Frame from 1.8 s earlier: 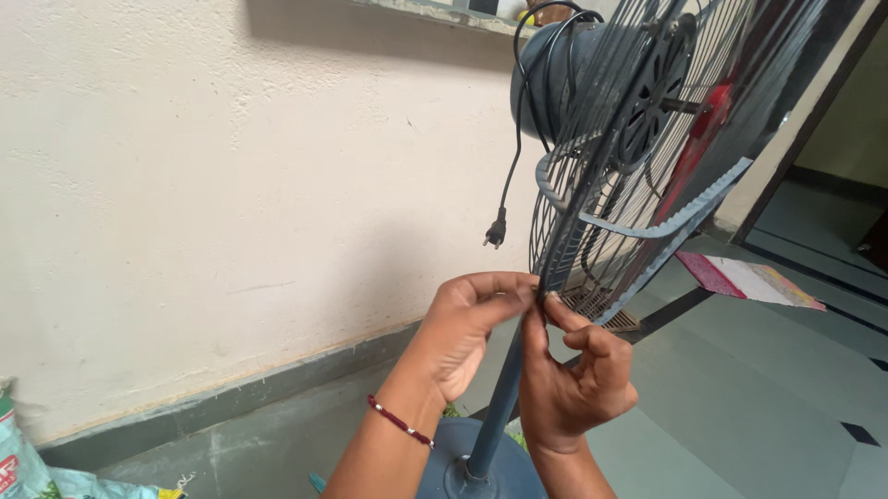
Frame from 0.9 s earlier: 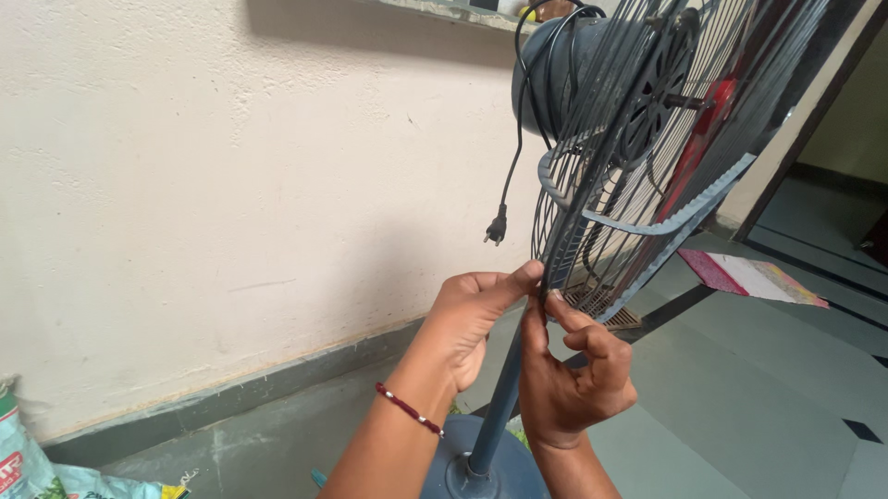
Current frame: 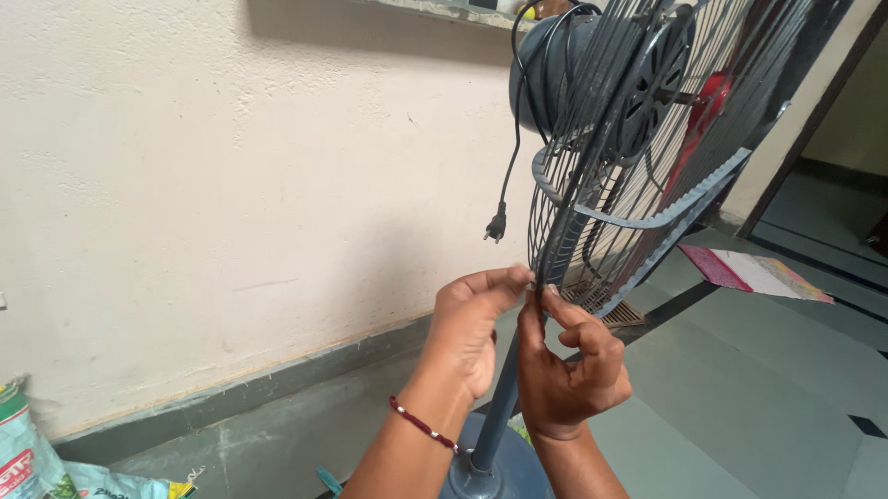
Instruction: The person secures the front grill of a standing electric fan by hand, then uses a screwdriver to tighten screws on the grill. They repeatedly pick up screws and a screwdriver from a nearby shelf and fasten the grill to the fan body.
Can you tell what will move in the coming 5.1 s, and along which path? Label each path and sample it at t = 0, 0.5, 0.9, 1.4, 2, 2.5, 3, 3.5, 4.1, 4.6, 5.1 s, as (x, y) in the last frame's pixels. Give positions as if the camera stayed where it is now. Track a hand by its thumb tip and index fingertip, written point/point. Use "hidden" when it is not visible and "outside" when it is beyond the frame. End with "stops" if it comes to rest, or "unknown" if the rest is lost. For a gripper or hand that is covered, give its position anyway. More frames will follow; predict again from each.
left hand: (526, 277)/(529, 281) (541, 269)/(538, 287) (542, 282)/(541, 282) (535, 277)/(531, 274) (540, 271)/(539, 275) (522, 283)/(524, 270) (433, 191)/(425, 149) outside unknown
right hand: (530, 291)/(571, 335) (532, 291)/(574, 332) (533, 295)/(576, 338) (533, 310)/(586, 330) (531, 318)/(592, 329) (544, 323)/(605, 318) (453, 308)/(462, 260) outside outside outside outside

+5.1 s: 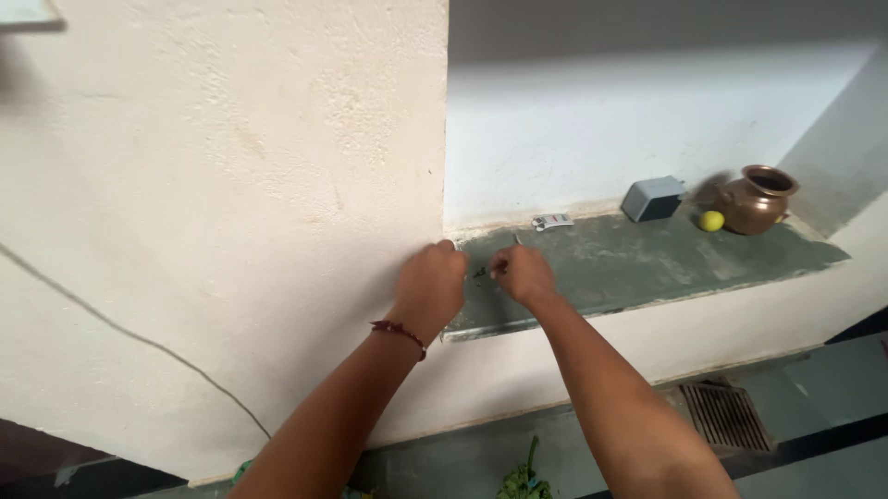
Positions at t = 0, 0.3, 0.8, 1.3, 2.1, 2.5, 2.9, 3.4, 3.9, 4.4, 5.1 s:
small metal screw: (479, 273) (477, 273) (484, 260) (523, 266) (572, 227) outside hidden hidden hidden outside outside
small metal nut: hidden hidden hidden hidden (426, 297) outside hidden hidden outside outside outside
left hand: (447, 279)/(455, 277) (458, 294)/(467, 291) (472, 305)/(479, 298) (472, 294)/(477, 293) (417, 302)/(411, 302) outside unknown
right hand: (500, 275)/(493, 271) (480, 275)/(473, 276) (491, 261)/(484, 256) (528, 270)/(524, 265) (577, 230)/(581, 211) outside unknown

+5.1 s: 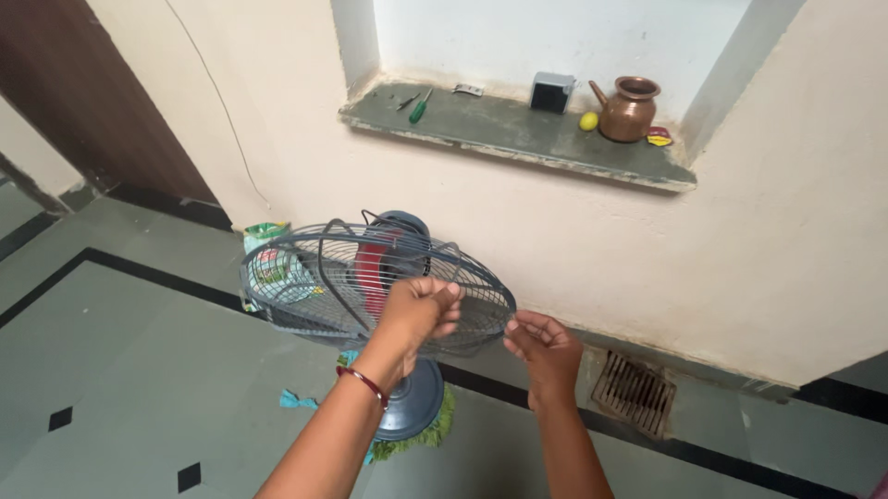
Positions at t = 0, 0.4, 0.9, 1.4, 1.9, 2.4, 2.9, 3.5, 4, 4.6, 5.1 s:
small metal screw: (512, 317) (505, 298) (496, 290) (491, 292) (485, 300) (492, 298) (492, 290) hidden hidden (489, 285) (485, 286)
left hand: (458, 288)/(461, 297) (466, 305)/(478, 298) (489, 295)/(488, 295) (488, 298)/(491, 296) (485, 301)/(482, 307) (488, 301)/(483, 298) (493, 294)/(485, 295) (494, 288)/(489, 288) (492, 286)/(487, 285) (490, 288)/(481, 287) (487, 289)/(478, 292)
right hand: (512, 322)/(516, 314) (505, 306)/(512, 300) (503, 295)/(518, 290) (498, 300)/(506, 287) (497, 289)/(496, 273) (498, 291)/(497, 275) (494, 285)/(491, 273) (496, 285)/(493, 271) (495, 285)/(490, 273) stops

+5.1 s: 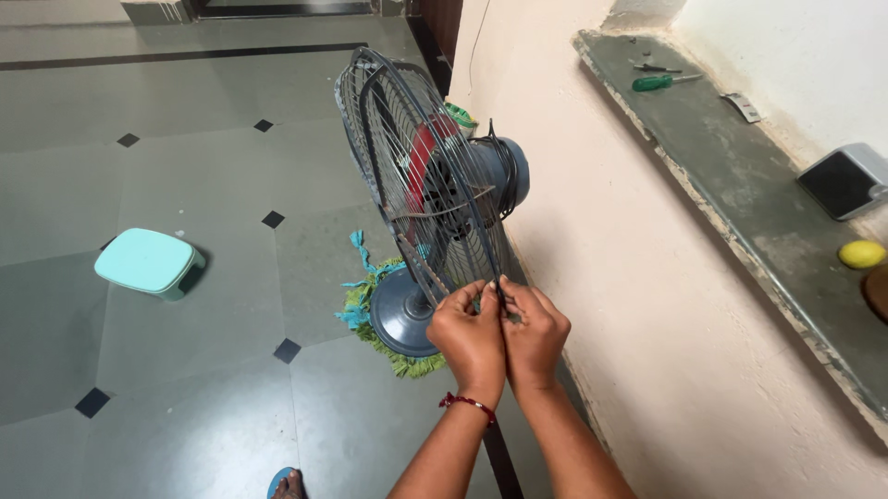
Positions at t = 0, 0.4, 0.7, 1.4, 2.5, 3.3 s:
small metal screw: (493, 284) (492, 288) (480, 291) (486, 313) hidden (516, 263)
left hand: (489, 288)/(481, 283) (489, 293)/(481, 285) (482, 296)/(473, 289) (481, 313)/(477, 314) (501, 271)/(495, 259) (507, 247)/(509, 236)
right hand: (502, 295)/(505, 277) (503, 291)/(512, 281) (502, 293)/(515, 284) (488, 327)/(495, 297) (522, 294)/(528, 290) (509, 277)/(519, 275)

